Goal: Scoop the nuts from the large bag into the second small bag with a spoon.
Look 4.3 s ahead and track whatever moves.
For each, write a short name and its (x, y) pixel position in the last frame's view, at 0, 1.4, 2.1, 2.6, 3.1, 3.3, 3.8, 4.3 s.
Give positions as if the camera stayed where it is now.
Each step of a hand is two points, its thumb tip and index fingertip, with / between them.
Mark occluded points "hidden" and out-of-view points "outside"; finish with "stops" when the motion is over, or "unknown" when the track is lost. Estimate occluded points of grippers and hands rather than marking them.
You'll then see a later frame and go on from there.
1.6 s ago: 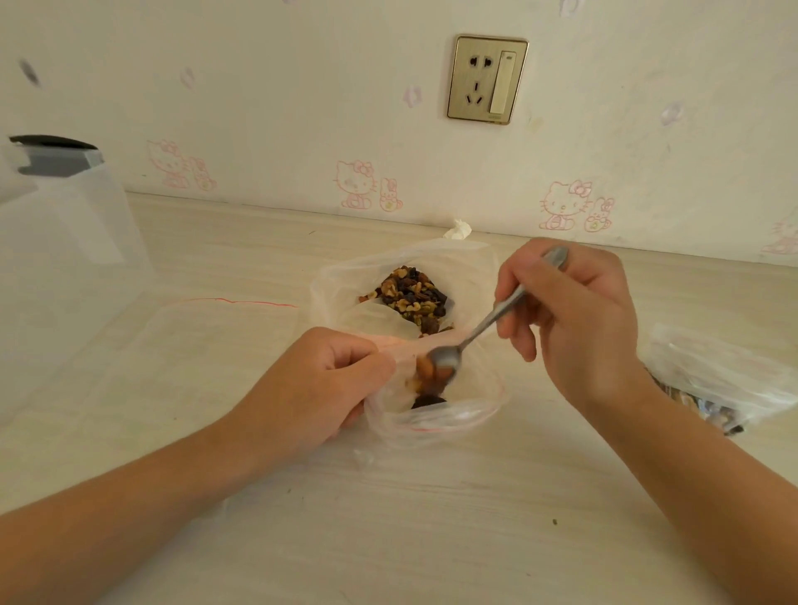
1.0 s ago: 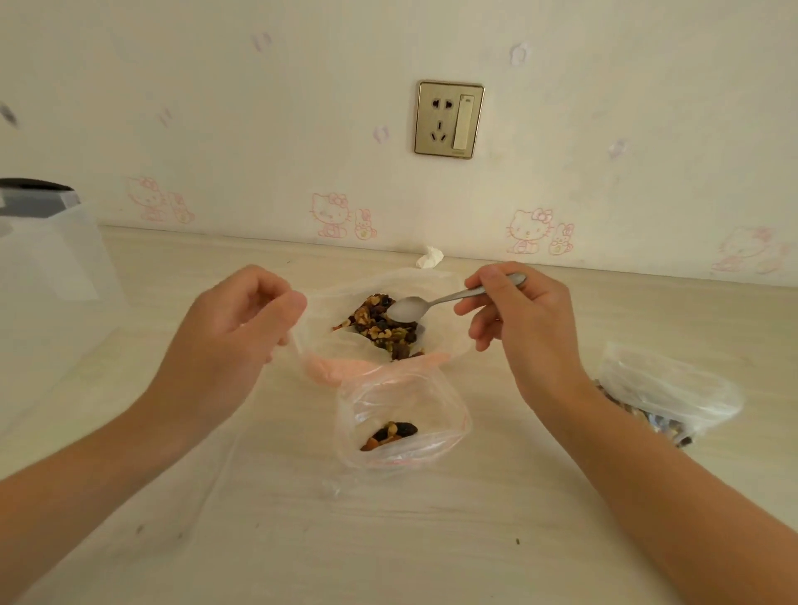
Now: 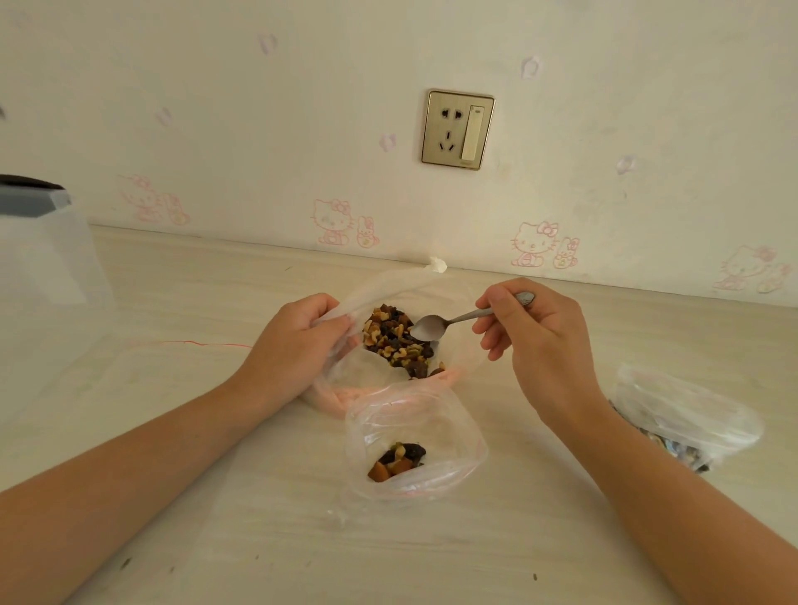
metal spoon: (464, 317) (448, 335) (453, 340) (454, 375) (467, 320) (477, 331) (450, 340) (442, 344)
left hand: (347, 315)/(355, 331) (350, 318)/(357, 327) (389, 423)/(296, 458) (360, 420)/(323, 475) (326, 316)/(314, 333) (364, 329)/(323, 294) (358, 351)/(353, 363) (356, 341)/(365, 341)
right hand: (502, 288)/(479, 305) (484, 317)/(470, 328) (493, 310)/(480, 324) (472, 315)/(459, 359) (503, 282)/(482, 306) (510, 289)/(494, 316) (475, 311)/(460, 328) (472, 321)/(457, 334)

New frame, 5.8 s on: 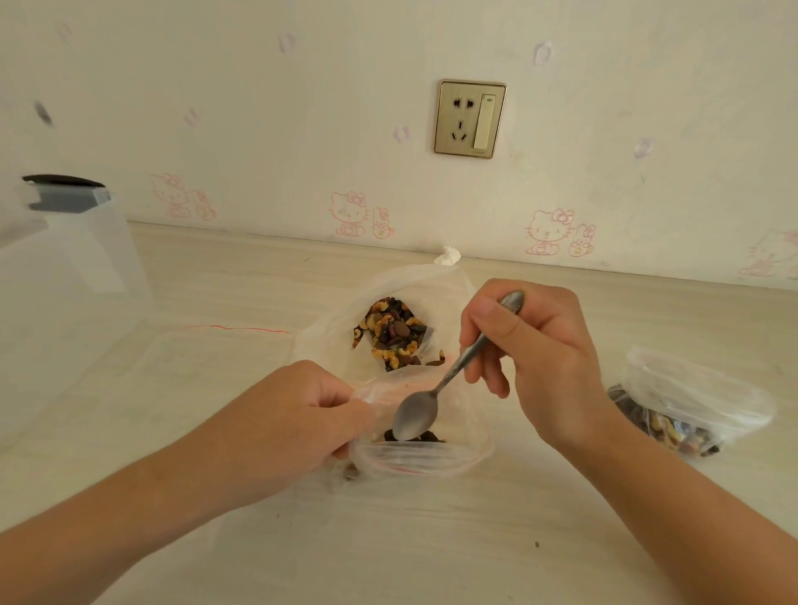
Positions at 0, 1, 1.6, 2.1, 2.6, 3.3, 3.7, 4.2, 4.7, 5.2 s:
metal spoon: (459, 365) (470, 318) (453, 331) (449, 334) (449, 332) (456, 329) (463, 347) (480, 330) (445, 310) (458, 315)
large plastic bag of nuts with pink print: (389, 332) (391, 332) (382, 336) (388, 339) (386, 334) (379, 337) (379, 337) (379, 337) (379, 337) (370, 343)
left hand: (373, 410)/(340, 458) (385, 329)/(354, 298) (357, 358)/(363, 349) (373, 362)/(380, 338) (356, 354)/(363, 331) (361, 354)/(346, 373) (373, 403)/(337, 430) (376, 388)/(327, 417) (364, 331)/(324, 294) (357, 330)/(347, 332)
right hand: (479, 296)/(468, 341) (502, 277)/(482, 305) (477, 296)/(463, 321) (479, 303)/(464, 320) (485, 306)/(468, 322) (498, 296)/(484, 312) (501, 282)/(490, 311) (521, 268)/(503, 307) (481, 284)/(454, 301) (495, 286)/(469, 305)

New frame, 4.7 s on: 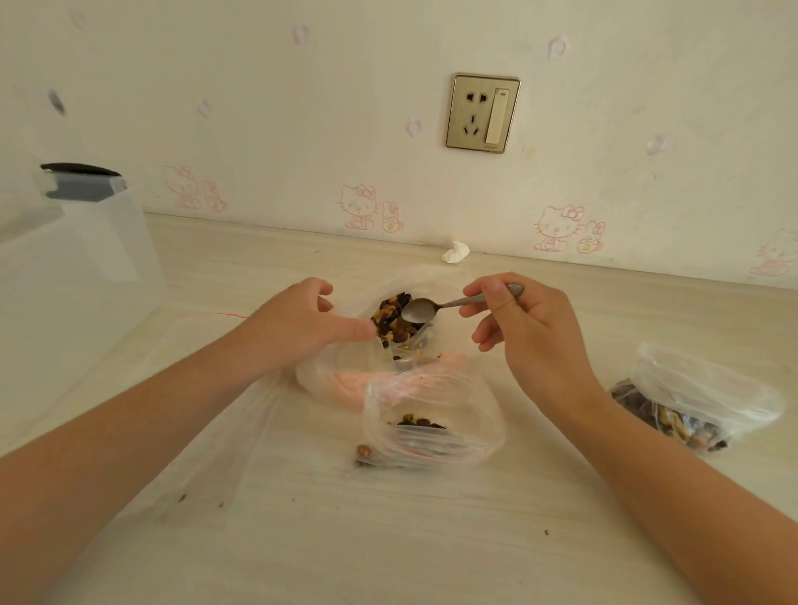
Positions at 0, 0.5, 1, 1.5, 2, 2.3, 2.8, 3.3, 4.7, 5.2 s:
metal spoon: (458, 303) (469, 309) (472, 314) (462, 324) (462, 316) (465, 317) (477, 329) (487, 349) (460, 316) (459, 325)
small clear zip bag: (431, 417) (431, 417) (431, 417) (431, 417) (431, 417) (431, 417) (441, 435) stops
left hand: (376, 323)/(335, 286) (368, 322)/(359, 324) (381, 317)/(390, 315) (379, 307)/(389, 303) (371, 303)/(374, 308) (372, 293)/(352, 261) (402, 396)/(367, 427) (388, 394)/(355, 424) (339, 357)/(365, 324) (343, 361)/(386, 322)
right hand: (493, 278)/(467, 294) (507, 280)/(481, 299) (500, 292)/(479, 308) (493, 305)/(478, 315) (503, 296)/(483, 307) (509, 292)/(488, 307) (508, 285)/(501, 311) (510, 274)/(498, 322) (490, 289)/(467, 311) (487, 307)/(470, 318)

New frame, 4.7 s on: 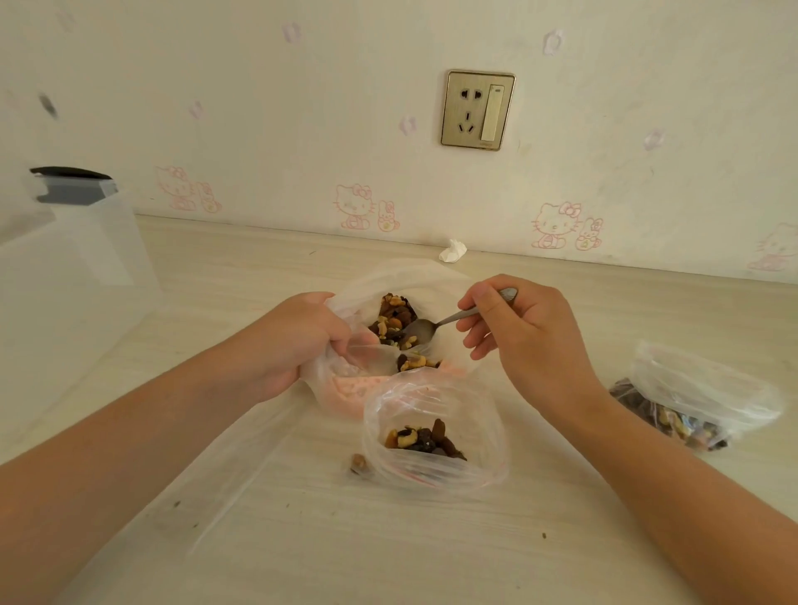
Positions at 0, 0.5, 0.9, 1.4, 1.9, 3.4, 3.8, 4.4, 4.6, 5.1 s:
metal spoon: (456, 317) (456, 325) (456, 321) (467, 321) (472, 332) (449, 302) (445, 310) (447, 319) (445, 320) (447, 311)
large plastic bag of nuts with pink print: (389, 334) (393, 333) (389, 336) (395, 329) (395, 329) (372, 341) (372, 344) (377, 341) (373, 344) (373, 334)
left hand: (334, 359)/(360, 325) (338, 363)/(382, 323) (361, 343)/(362, 315) (401, 357)/(374, 370) (388, 390)/(365, 408) (345, 314)/(344, 324) (352, 315)/(355, 327) (362, 312)/(370, 314) (355, 315)/(363, 321) (359, 290)/(332, 248)
right hand: (486, 289)/(463, 311) (484, 306)/(467, 318) (496, 300)/(477, 313) (507, 296)/(487, 311) (508, 278)/(499, 309) (475, 280)/(453, 294) (476, 284)/(451, 303) (480, 301)/(463, 311) (484, 299)/(466, 311) (492, 289)/(472, 303)

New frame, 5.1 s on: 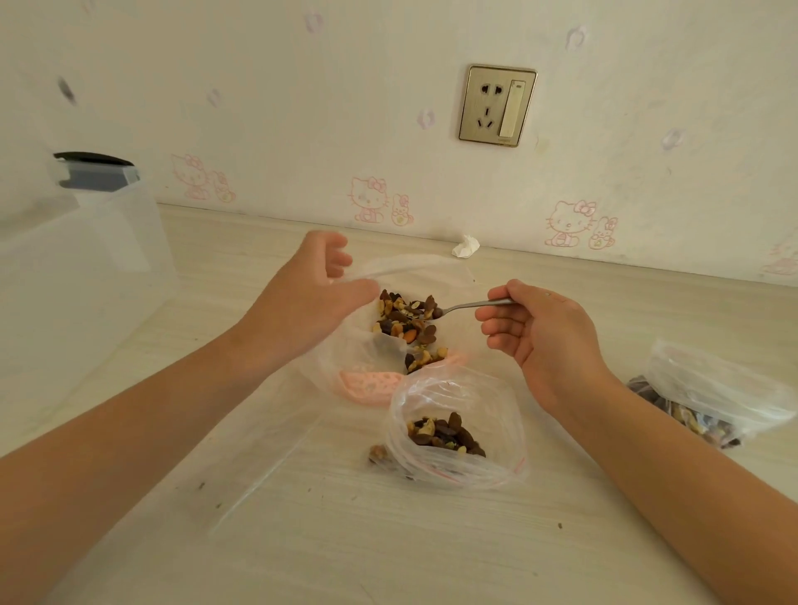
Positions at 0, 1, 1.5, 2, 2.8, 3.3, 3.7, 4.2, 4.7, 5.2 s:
metal spoon: (464, 306) (498, 359) (472, 309) (473, 310) (458, 322) (457, 315) (468, 319) (486, 348) (494, 323) (481, 318)
large plastic bag of nuts with pink print: (391, 329) (391, 329) (391, 329) (384, 333) (389, 338) (380, 337) (396, 330) (396, 330) (396, 330) (377, 343)
small clear zip bag: (454, 429) (446, 423) (431, 443) stops
left hand: (378, 282)/(351, 240) (399, 389)/(360, 416) (418, 378)/(357, 417) (369, 313)/(344, 308) (373, 331)/(380, 330) (357, 314)/(344, 303) (397, 348)/(364, 366) (395, 398)/(371, 422) (406, 370)/(368, 409) (367, 326)/(350, 333)
right hand: (509, 285)/(489, 298) (521, 286)/(507, 332) (510, 267)/(488, 297) (506, 270)/(482, 298) (483, 297)/(465, 314) (497, 292)/(480, 305) (510, 287)/(494, 305) (507, 286)/(498, 328) (534, 257)/(516, 300) (510, 277)/(489, 306)

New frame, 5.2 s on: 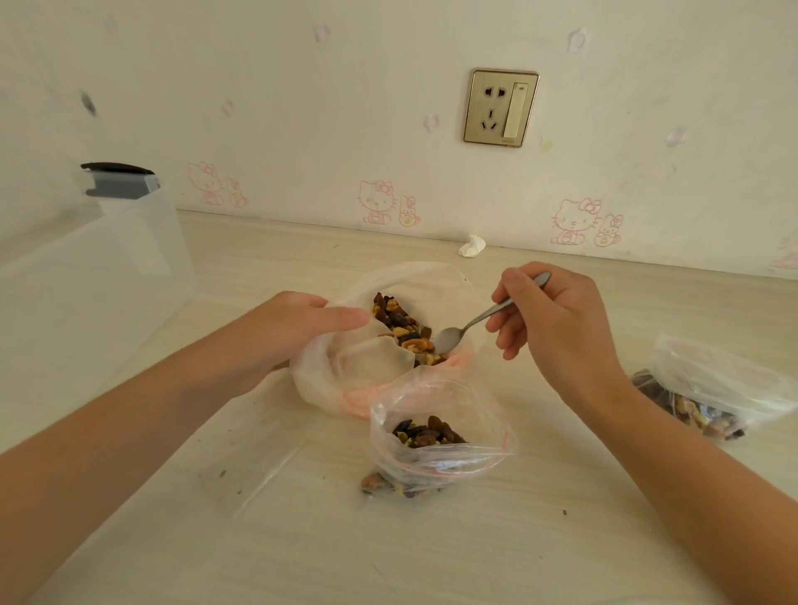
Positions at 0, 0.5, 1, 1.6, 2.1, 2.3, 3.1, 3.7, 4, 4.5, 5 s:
metal spoon: (486, 314) (468, 317) (467, 321) (462, 318) (483, 317) (490, 325) (485, 299) (442, 300) (450, 306) (455, 317) (455, 312)
large plastic bag of nuts with pink print: (387, 339) (391, 335) (393, 333) (385, 336) (400, 325) (400, 325) (400, 325) (374, 341) (378, 338) (388, 332) (379, 334)
left hand: (377, 323)/(360, 330) (378, 339)/(378, 338) (378, 328)/(392, 332) (365, 336)/(357, 320) (419, 363)/(382, 379) (417, 408)/(388, 418) (361, 281)/(345, 317) (348, 333)/(344, 340) (360, 327)/(358, 333) (376, 322)/(387, 316) (372, 319)/(357, 306)
right hand: (514, 273)/(494, 303) (494, 281)/(475, 309) (492, 290)/(474, 313) (502, 289)/(484, 306) (525, 277)/(510, 299) (528, 272)/(519, 300) (525, 257)/(501, 285) (466, 284)/(443, 287) (484, 284)/(457, 297) (480, 297)/(457, 311) (496, 293)/(475, 304)

